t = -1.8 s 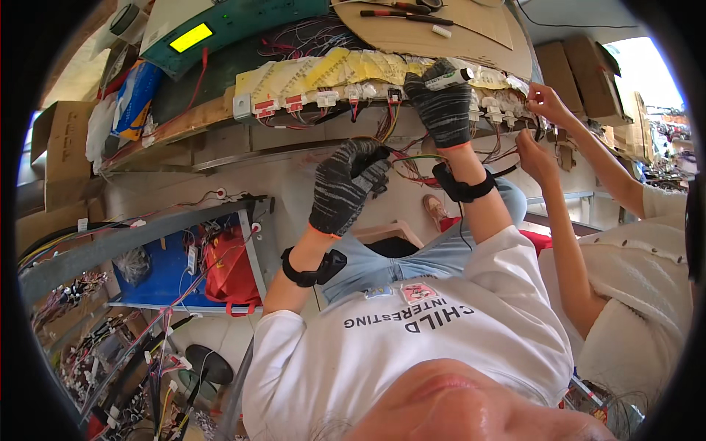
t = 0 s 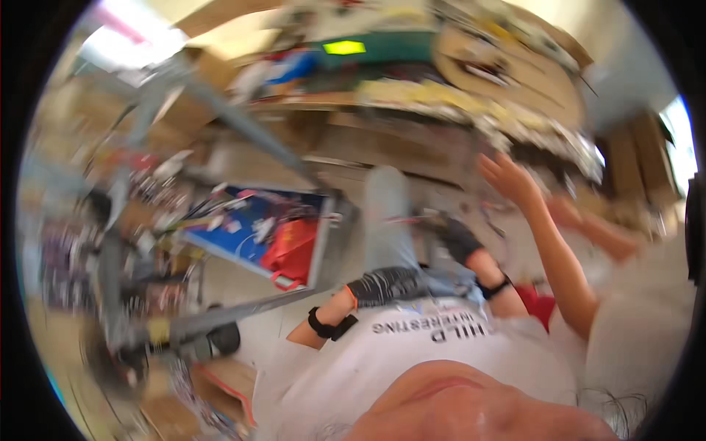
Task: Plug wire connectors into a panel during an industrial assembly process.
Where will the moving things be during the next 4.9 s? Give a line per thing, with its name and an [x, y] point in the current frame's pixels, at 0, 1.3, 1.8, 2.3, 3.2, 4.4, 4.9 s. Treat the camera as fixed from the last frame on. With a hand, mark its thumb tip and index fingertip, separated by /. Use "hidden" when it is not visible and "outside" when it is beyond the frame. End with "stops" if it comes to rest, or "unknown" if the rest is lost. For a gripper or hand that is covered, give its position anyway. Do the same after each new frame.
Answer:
multicolored wire harness with black sleeves: [417, 223] [412, 226] [464, 188] [476, 253] [449, 265] [381, 222] [381, 218]
left hand: [407, 286]/[419, 275] [386, 289]/[386, 279] [362, 196]/[371, 181] [387, 217]/[394, 213] [386, 224]/[390, 223] [371, 215]/[371, 194] [382, 222]/[387, 200]
right hand: [450, 234]/[445, 221] [444, 152]/[440, 156] [570, 183]/[561, 177] [612, 296]/[611, 288] [531, 252]/[540, 247] [409, 143]/[403, 125] [407, 132]/[403, 122]

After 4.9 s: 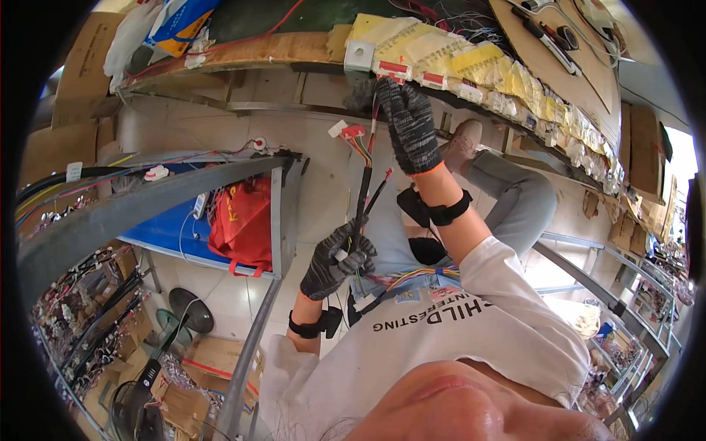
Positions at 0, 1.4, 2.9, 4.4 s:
multicolored wire harness with black sleeves: [373, 276] [408, 240] [416, 251] [427, 244]
left hand: [367, 262]/[363, 219] [398, 212]/[397, 191] [418, 213]/[415, 174] [431, 201]/[438, 163]
right hand: [388, 107]/[380, 89] [417, 116]/[426, 105] [455, 130]/[441, 123] [463, 170]/[453, 156]

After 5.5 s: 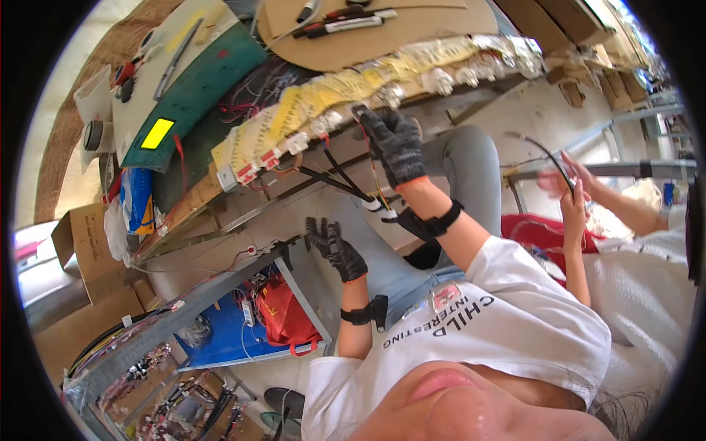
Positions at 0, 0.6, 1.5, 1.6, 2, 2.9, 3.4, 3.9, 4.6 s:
multicolored wire harness with black sleeves: [377, 205] [430, 228] [426, 203] [423, 207] [432, 199] [425, 174] [434, 158] [418, 167] [407, 174]
left hand: [334, 226]/[312, 218] [467, 250]/[466, 242] [447, 229]/[445, 221] [441, 228]/[437, 214] [431, 216]/[425, 193] [385, 149]/[389, 148] [397, 122]/[404, 121] [427, 129]/[398, 108] [448, 188]/[449, 175]
right hand: [366, 116]/[365, 126] [540, 223]/[546, 211] [458, 250]/[461, 244] [485, 223]/[490, 221] [502, 182]/[506, 167] [450, 105]/[440, 106] [474, 160]/[477, 144] [505, 169]/[497, 165] [509, 155]/[513, 143]

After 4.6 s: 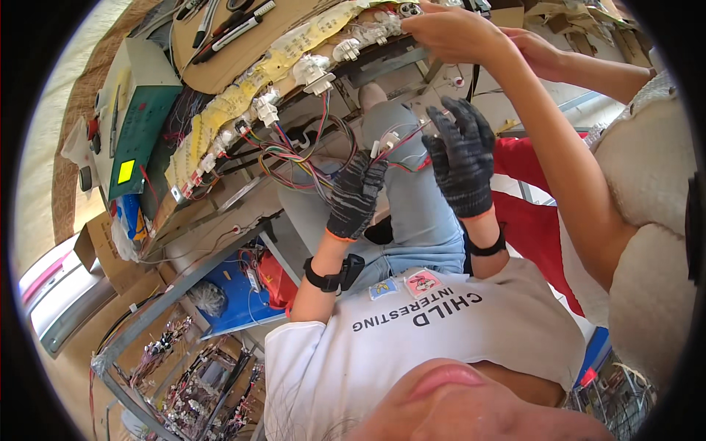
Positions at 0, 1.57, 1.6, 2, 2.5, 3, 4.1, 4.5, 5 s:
multicolored wire harness with black sleeves: [320, 168] [319, 158] [319, 157] [319, 156] [327, 166] [324, 165] [337, 136] [336, 151] [329, 159]
left hand: [368, 176]/[370, 161] [356, 127]/[361, 121] [356, 127]/[360, 121] [361, 118]/[362, 112] [366, 98]/[373, 96] [373, 92]/[376, 92] [372, 98]/[382, 95] [419, 161]/[394, 118] [494, 157]/[489, 133]
right hand: [426, 136]/[430, 121] [403, 70]/[401, 48] [402, 68]/[400, 47] [395, 63]/[396, 37] [381, 84]/[379, 77] [386, 79]/[383, 74] [447, 105]/[433, 96] [500, 148]/[488, 135] [420, 199]/[416, 178]

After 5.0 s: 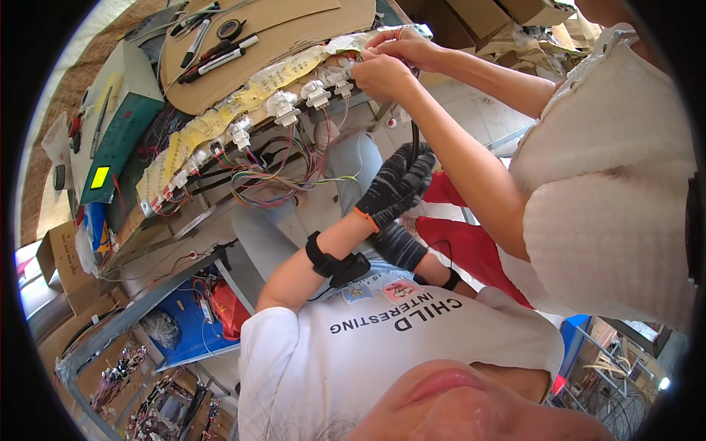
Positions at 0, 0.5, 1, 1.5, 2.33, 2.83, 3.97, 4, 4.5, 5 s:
multicolored wire harness with black sleeves: [292, 179] [286, 177] [291, 169] [307, 165] [312, 161] [290, 176] [288, 174] [288, 174] [285, 170] [297, 164]
left hand: [437, 179]/[433, 160] [404, 155]/[411, 157] [390, 135]/[375, 110] [405, 35]/[418, 25] [420, 63]/[433, 45] [377, 249]/[386, 234] [229, 172]/[226, 175] [229, 171]/[226, 176] [222, 160]/[219, 166] [213, 204]/[212, 207]
right hand: [370, 221]/[367, 202] [409, 115]/[404, 105] [413, 82]/[403, 83] [391, 84]/[399, 90] [402, 89]/[404, 93] [388, 84]/[398, 86] [401, 85]/[405, 91] [401, 85]/[406, 92] [395, 84]/[404, 89] [403, 83]/[407, 88]

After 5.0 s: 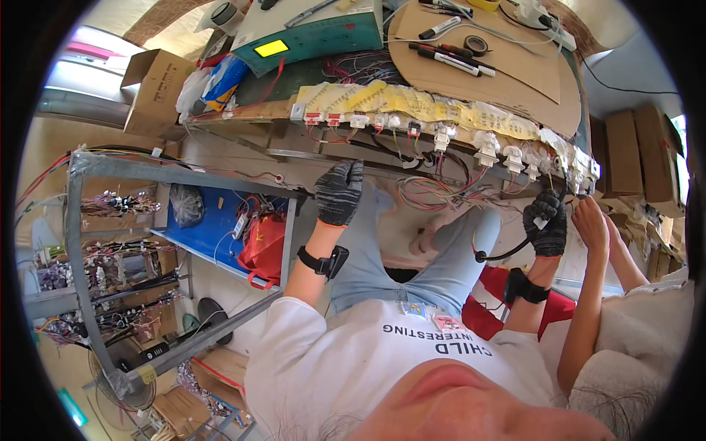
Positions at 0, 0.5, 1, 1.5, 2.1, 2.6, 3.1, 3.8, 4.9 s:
left hand: [359, 165]/[354, 165] [330, 138]/[335, 138] [327, 131]/[332, 130] [328, 131]/[331, 127] [336, 134]/[340, 135] [354, 133]/[356, 130] [356, 135]/[364, 132] [355, 132]/[359, 132] [352, 132]/[358, 135]
right hand: [557, 195]/[558, 201] [556, 192]/[558, 200] [558, 196]/[557, 200] [557, 195]/[557, 201] [554, 189]/[554, 197] [553, 189]/[555, 197] [556, 189]/[556, 197] [559, 189]/[553, 192] [439, 174]/[451, 161]

